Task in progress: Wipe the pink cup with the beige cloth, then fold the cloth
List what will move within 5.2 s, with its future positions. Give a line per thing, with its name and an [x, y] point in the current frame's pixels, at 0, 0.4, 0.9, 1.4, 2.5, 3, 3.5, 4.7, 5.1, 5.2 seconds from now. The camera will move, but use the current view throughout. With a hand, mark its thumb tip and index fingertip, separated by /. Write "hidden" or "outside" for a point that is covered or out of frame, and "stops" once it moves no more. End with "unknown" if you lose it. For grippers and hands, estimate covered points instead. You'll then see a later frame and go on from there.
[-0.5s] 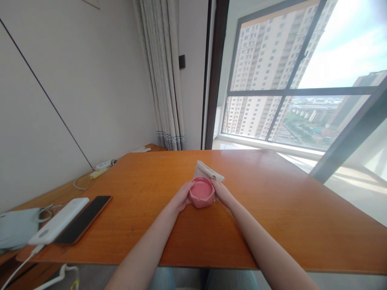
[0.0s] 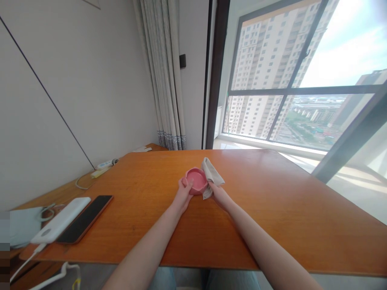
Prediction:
pink faceted ashtray-like cup: [196, 181] [199, 187] [192, 179] [192, 178] [200, 182] [205, 186] [206, 184] [195, 180] [191, 177] [195, 179]
beige cloth: [210, 173] [212, 174] [211, 185] [203, 195] [207, 196] [213, 198] hidden [209, 194] [201, 200] [202, 200]
left hand: [192, 178]/[187, 175] [194, 180]/[195, 179] [184, 174]/[188, 170] [188, 175]/[188, 174] [188, 175]/[194, 174] [196, 181]/[200, 180] [191, 177]/[200, 184] [189, 176]/[196, 180] [186, 175]/[190, 177] [190, 177]/[193, 179]

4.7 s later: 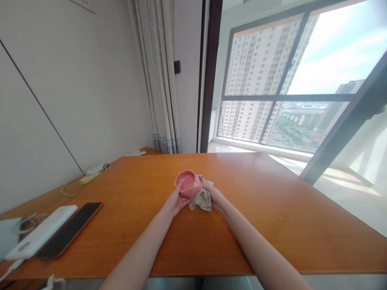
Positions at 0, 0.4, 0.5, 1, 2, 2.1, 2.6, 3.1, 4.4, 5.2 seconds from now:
pink faceted ashtray-like cup: [189, 184] [184, 181] [188, 183] [220, 176] [254, 183] stops
beige cloth: [203, 198] [195, 204] [195, 205] [195, 205] [195, 205] [195, 204] [194, 201] [191, 201] [185, 199] [194, 189]
left hand: [183, 180]/[190, 185] [180, 179]/[184, 182] [184, 181]/[187, 183] [188, 188]/[187, 187] [185, 197]/[182, 196] [186, 195]/[183, 193] [201, 222]/[202, 209] [186, 191]/[189, 193] [165, 175]/[169, 178] [170, 192]/[167, 196]
right hand: [199, 186]/[197, 185] [202, 186]/[205, 192] [207, 179]/[207, 182] [225, 176]/[224, 173] [261, 182]/[260, 185] [261, 183]/[261, 185] [250, 173]/[251, 168] [202, 191]/[202, 193] [207, 198]/[207, 197] [224, 192]/[223, 189]

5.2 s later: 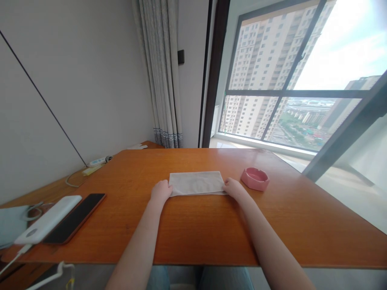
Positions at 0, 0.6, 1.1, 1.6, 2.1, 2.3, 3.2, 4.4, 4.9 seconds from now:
beige cloth: [196, 184] [197, 183] [197, 185] [195, 185] [194, 185] [192, 185] [188, 186] [194, 189] [266, 203]
left hand: [171, 186]/[168, 189] [173, 184]/[172, 186] [174, 185]/[171, 184] [175, 186]/[172, 185] [169, 179]/[167, 169] [167, 177]/[166, 169] [201, 193]/[204, 189] [191, 186]/[188, 179] [192, 192]/[188, 183]
right hand: [225, 187]/[224, 184] [227, 192]/[224, 192] [223, 197]/[223, 197] [197, 191]/[199, 180] [195, 191]/[198, 180] [199, 188]/[203, 179] [201, 186]/[197, 186] [202, 190]/[203, 189] [284, 205]/[282, 194]

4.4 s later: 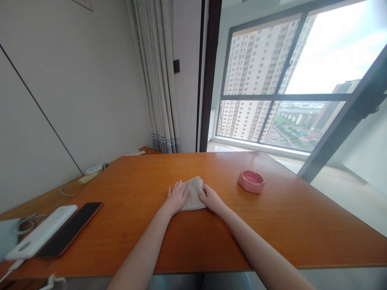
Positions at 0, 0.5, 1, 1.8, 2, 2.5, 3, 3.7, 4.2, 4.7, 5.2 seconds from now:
beige cloth: [193, 194] [264, 205] [271, 212] stops
left hand: [190, 191]/[187, 184] [190, 197]/[187, 188] [190, 198]/[187, 188] [186, 198]/[186, 189] stops
right hand: [200, 195]/[202, 194] [281, 207]/[278, 196] [215, 195]/[211, 186] [186, 197]/[178, 193] stops

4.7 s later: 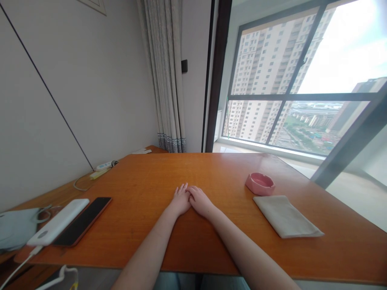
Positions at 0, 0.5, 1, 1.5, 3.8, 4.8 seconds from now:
pink faceted ashtray-like cup: [261, 184] [261, 184] [261, 184] [259, 184] [128, 189] [128, 189]
beige cloth: [285, 217] [285, 217] [285, 217] [285, 217] [224, 208] [115, 220]
right hand: [191, 197]/[184, 192] [191, 197]/[184, 192] [197, 194]/[190, 186] [261, 193]/[266, 189] [228, 199]/[223, 193] [200, 208]/[199, 207]

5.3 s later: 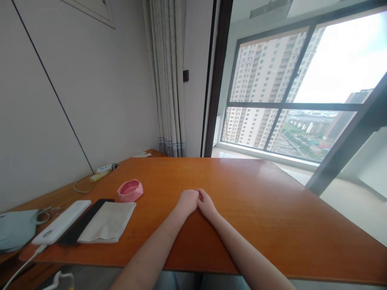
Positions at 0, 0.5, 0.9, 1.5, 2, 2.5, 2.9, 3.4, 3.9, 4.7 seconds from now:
pink faceted ashtray-like cup: [131, 191] [131, 191] [131, 191] [131, 191] [132, 188] [191, 194] [200, 200] stops
beige cloth: [108, 222] [108, 222] [108, 222] [108, 222] [108, 222] [108, 222] [108, 222] [108, 222] [117, 220] [150, 193]
left hand: [198, 198]/[199, 199] [201, 199]/[201, 202] [200, 199]/[201, 201] [161, 179]/[163, 179] [144, 191]/[140, 190] [192, 207]/[189, 206] [202, 214]/[201, 213] [201, 216]/[203, 207] [103, 213]/[105, 209] [151, 188]/[150, 183]
right hand: [197, 198]/[194, 193] [196, 199]/[193, 195] [195, 199]/[193, 195] [197, 198]/[195, 195] [197, 199]/[194, 198] [210, 182]/[203, 183] [205, 193]/[200, 187] [204, 193]/[199, 188] [214, 182]/[210, 182] [211, 181]/[209, 180]

